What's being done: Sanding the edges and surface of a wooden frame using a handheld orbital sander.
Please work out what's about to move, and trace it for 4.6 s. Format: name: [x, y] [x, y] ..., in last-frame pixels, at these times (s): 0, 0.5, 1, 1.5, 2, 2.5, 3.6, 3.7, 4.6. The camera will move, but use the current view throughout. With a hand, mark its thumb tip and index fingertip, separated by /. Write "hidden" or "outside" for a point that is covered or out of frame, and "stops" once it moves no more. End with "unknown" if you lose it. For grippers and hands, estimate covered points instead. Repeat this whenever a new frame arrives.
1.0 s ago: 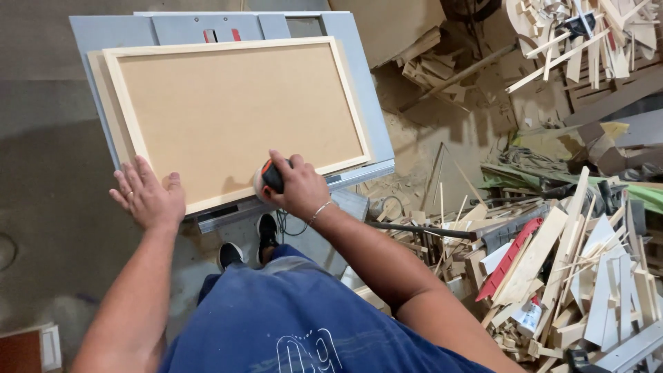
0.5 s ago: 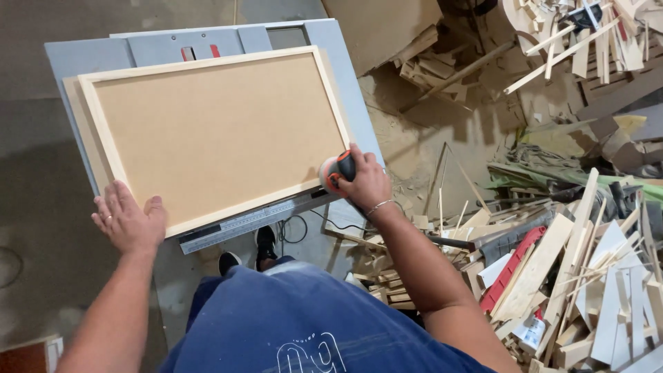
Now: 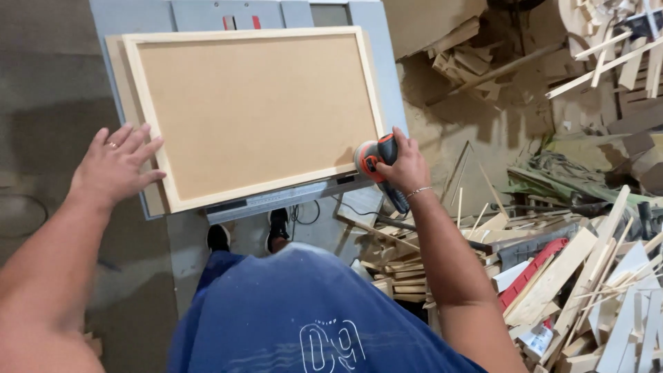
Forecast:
orange and black orbital sander: [377, 161] [299, 177] [208, 192] [161, 201] [281, 179] [363, 167] [384, 106] [380, 97] [376, 93]
left hand: [163, 176]/[160, 142] [161, 175]/[160, 137] [159, 173]/[158, 136] [159, 167]/[152, 132] [165, 176]/[154, 134] [168, 174]/[152, 128] [264, 191]/[260, 163] stops
right hand: [378, 168]/[394, 130] [300, 188]/[312, 145] [209, 208]/[212, 161] [162, 221]/[160, 175] [280, 190]/[297, 152] [365, 167]/[392, 137] [383, 102]/[405, 70] [381, 93]/[402, 60] [376, 84]/[385, 55]

